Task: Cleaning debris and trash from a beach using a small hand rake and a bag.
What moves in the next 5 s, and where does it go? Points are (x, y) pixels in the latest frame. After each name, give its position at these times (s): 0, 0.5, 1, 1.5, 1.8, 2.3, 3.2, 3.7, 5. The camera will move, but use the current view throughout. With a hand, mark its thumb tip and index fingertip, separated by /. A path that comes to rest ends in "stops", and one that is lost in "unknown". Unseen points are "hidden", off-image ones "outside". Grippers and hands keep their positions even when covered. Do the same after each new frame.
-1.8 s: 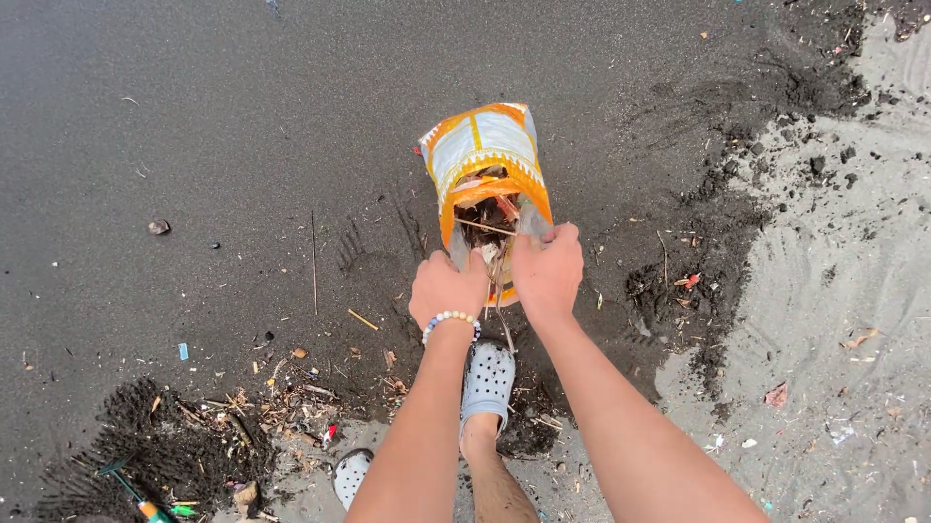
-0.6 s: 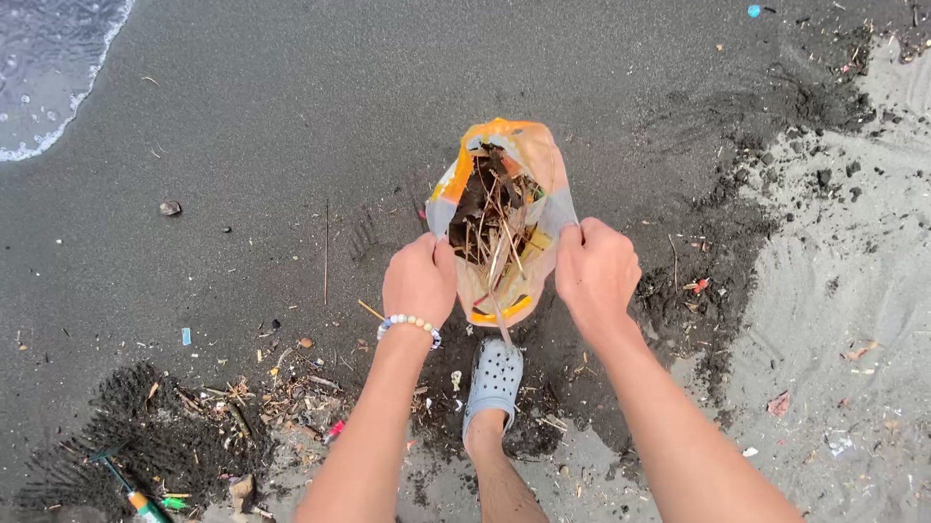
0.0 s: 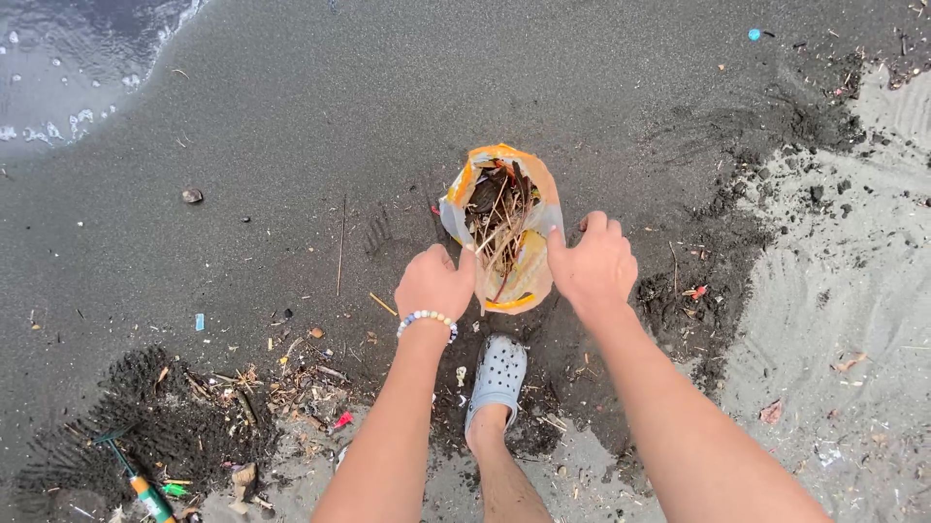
orange and white plastic bag: (502, 227) (558, 193) (628, 218) (628, 218) (628, 218) hidden hidden hidden hidden
small green and orange hand rake: (138, 484) (138, 484) (138, 484) (138, 484) (138, 484) (138, 484) (350, 489) outside outside
left hand: (469, 254)/(449, 279) (394, 326)/(401, 340) (415, 444)/(417, 422) outside/(463, 491) outside outside (330, 457)/(335, 423) (322, 453)/(328, 421) (340, 500)/(347, 456)
right hand: (554, 237)/(584, 234) (528, 291)/(538, 281) (558, 452)/(581, 434) outside outside outside (351, 502)/(370, 490) outside outside

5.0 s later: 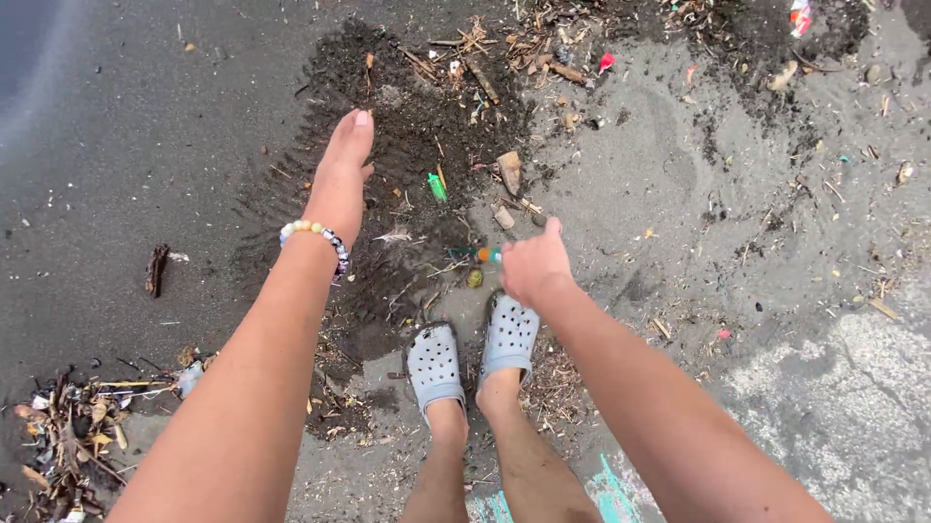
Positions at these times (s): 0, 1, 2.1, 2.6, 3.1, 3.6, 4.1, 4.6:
small green and orange hand rake: (483, 256) (438, 217) (521, 212) (440, 92) (501, 198) (525, 189) (593, 83) (526, 143)
small round green fruit: (474, 278) (566, 312) stops
left hand: (364, 114)/(358, 108) (398, 100)/(382, 87) (332, 72)/(323, 62) (404, 30)/(391, 9) (421, 63)/(404, 49) (501, 42)/(471, 25) (511, 51)/(485, 32) (486, 50)/(460, 34)
right hand: (506, 272)/(518, 258) (468, 250)/(480, 250) (538, 244)/(554, 243) (461, 144)/(476, 155) (537, 239)/(553, 240) (571, 231)/(566, 249) (568, 137)/(589, 147) (544, 201)/(562, 206)

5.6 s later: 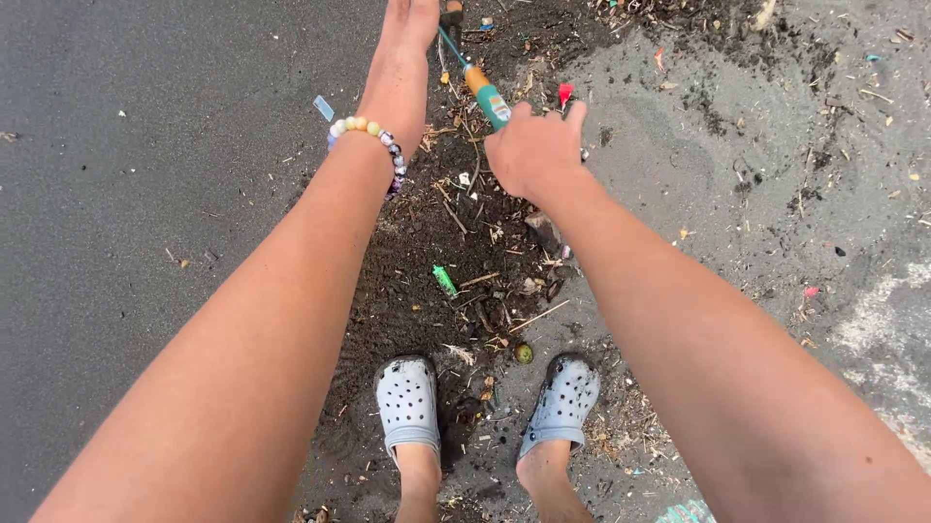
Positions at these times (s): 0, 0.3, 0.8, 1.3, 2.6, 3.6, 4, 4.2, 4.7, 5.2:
small green and orange hand rake: (476, 80) (540, 156) (500, 281) (530, 243) (430, 196) (602, 151) (521, 217) (513, 252) (510, 269) (410, 346)
handful of wood chunks and debris: (544, 230) (544, 230) (544, 230) (544, 230) (544, 230) (544, 230) (544, 230) (575, 195) (525, 206) (518, 208)
bright green plastic piece: (444, 280) (444, 280) (444, 280) (444, 280) (444, 280) (444, 280) (444, 280) (495, 219) stops
left hand: (420, 3)/outside (423, 30)/(389, 4) (471, 39)/(439, 14) (472, 45)/(441, 23) unknown
right hand: (506, 142)/(528, 139) (555, 208)/(579, 209) (542, 343)/(562, 330) (583, 256)/(594, 230) (469, 243)/(492, 233) (605, 199)/(620, 217) (520, 265)/(539, 275) (530, 306)/(548, 315) (506, 322)/(516, 337) (500, 355)/(505, 332)

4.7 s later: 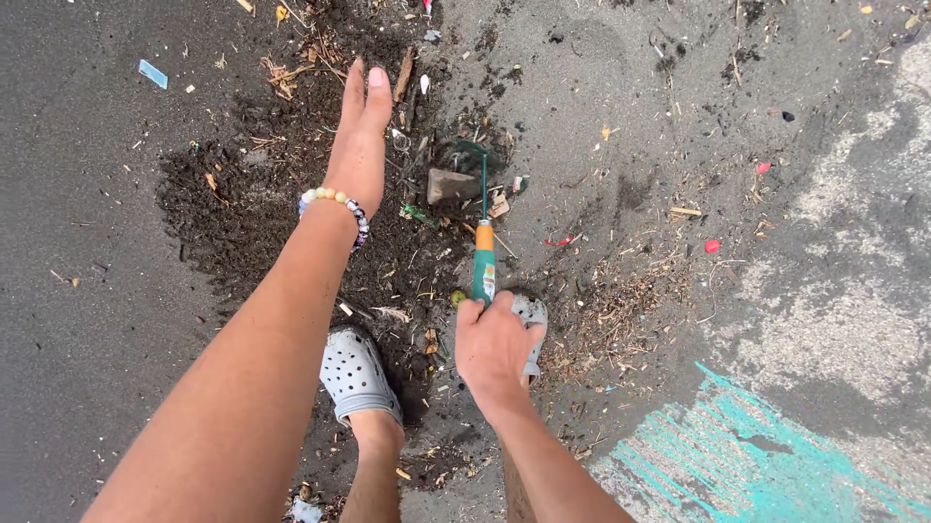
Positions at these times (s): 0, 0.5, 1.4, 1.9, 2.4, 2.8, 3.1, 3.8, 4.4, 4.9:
small green and orange hand rake: (484, 237) (403, 334) (455, 339) (455, 339) (455, 339) hidden hidden hidden hidden hidden
handful of wood chunks and debris: (454, 186) (460, 182) (474, 226) (478, 226) (511, 352) outside hidden hidden hidden hidden
left hand: (381, 73)/(356, 57) (439, 138)/(416, 115) (460, 196)/(442, 165) (465, 222)/(469, 206) (486, 275)/(492, 241) outside/(554, 443) unknown
right hand: (476, 303)/(492, 313) (482, 334)/(484, 308) (501, 215)/(532, 198) (482, 220)/(486, 199) (514, 270)/(505, 232) (596, 492)/(563, 409) unknown

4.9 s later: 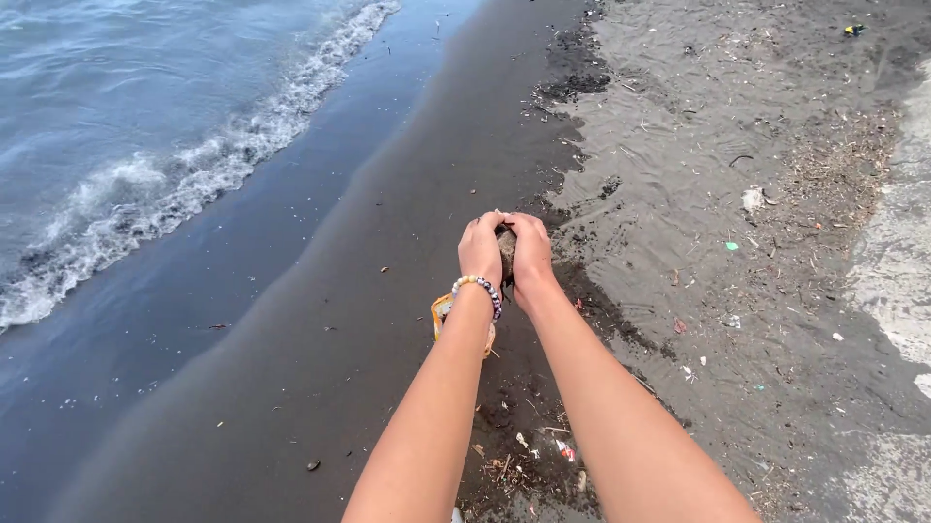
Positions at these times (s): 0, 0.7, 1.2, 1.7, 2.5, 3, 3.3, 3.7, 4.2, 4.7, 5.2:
orange and white plastic bag: (448, 320) (448, 320) (448, 320) (448, 320) (385, 278) (409, 218) (409, 218) (409, 218) (409, 218) (409, 218) hidden
handful of wood chunks and debris: (506, 250) (488, 184) (396, 223) (337, 220) (337, 220) (337, 220) (337, 220) (337, 220) (337, 220) hidden hidden
left hand: (495, 210)/(501, 216) (469, 185)/(472, 190) (398, 240)/(412, 242) (360, 250)/(377, 252) (346, 278)/(367, 281) (354, 293)/(371, 300) (365, 292)/(380, 305) (400, 301)/(412, 316) (430, 326)/(441, 339) (429, 349)/(446, 365) (412, 410)/(416, 423)
right hand: (514, 216)/(508, 213) (485, 185)/(479, 186) (410, 235)/(413, 236) (378, 242)/(379, 247) (390, 274)/(395, 267) (402, 275)/(404, 284) (415, 284)/(420, 298) (446, 291)/(448, 307) (489, 327)/(486, 344) (494, 364)/(493, 380) (486, 454)/(488, 470)

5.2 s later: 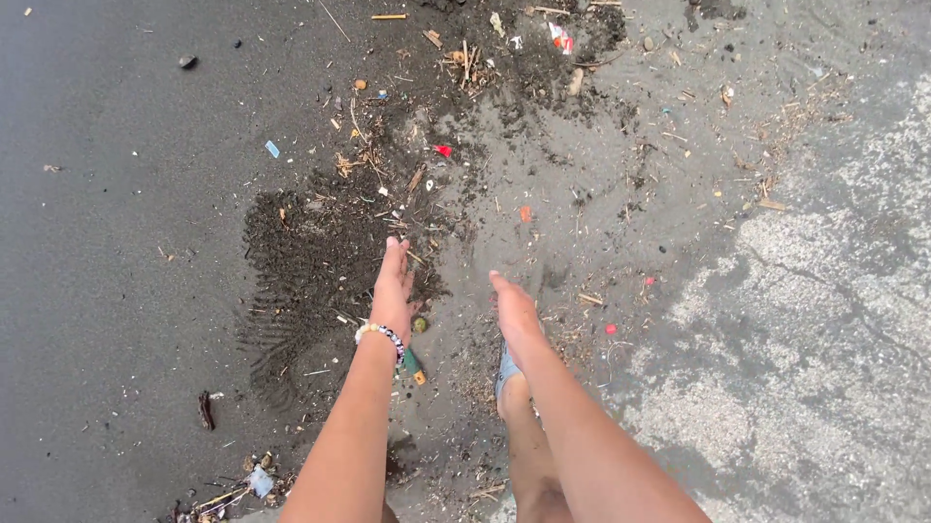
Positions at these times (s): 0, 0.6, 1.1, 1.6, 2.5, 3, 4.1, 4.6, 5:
small green and orange hand rake: (410, 359) (410, 359) (452, 287) (430, 321) (469, 297) (474, 296) (593, 313) (658, 312) (605, 328)
left hand: (390, 242)/(403, 244) (414, 297)/(420, 292) (422, 279)/(422, 275) (423, 269)/(425, 264) (416, 252)/(410, 249) (422, 247)/(417, 243) (493, 260)/(478, 250) (551, 244)/(535, 232) (573, 256)/(557, 243)
right hand: (495, 276)/(497, 284) (482, 334)/(481, 333) (456, 330)/(469, 309) (420, 361)/(434, 357) (459, 321)/(473, 323) (467, 304)/(477, 312) (563, 320)/(573, 333) (616, 323)/(626, 333) (555, 344)/(561, 353)

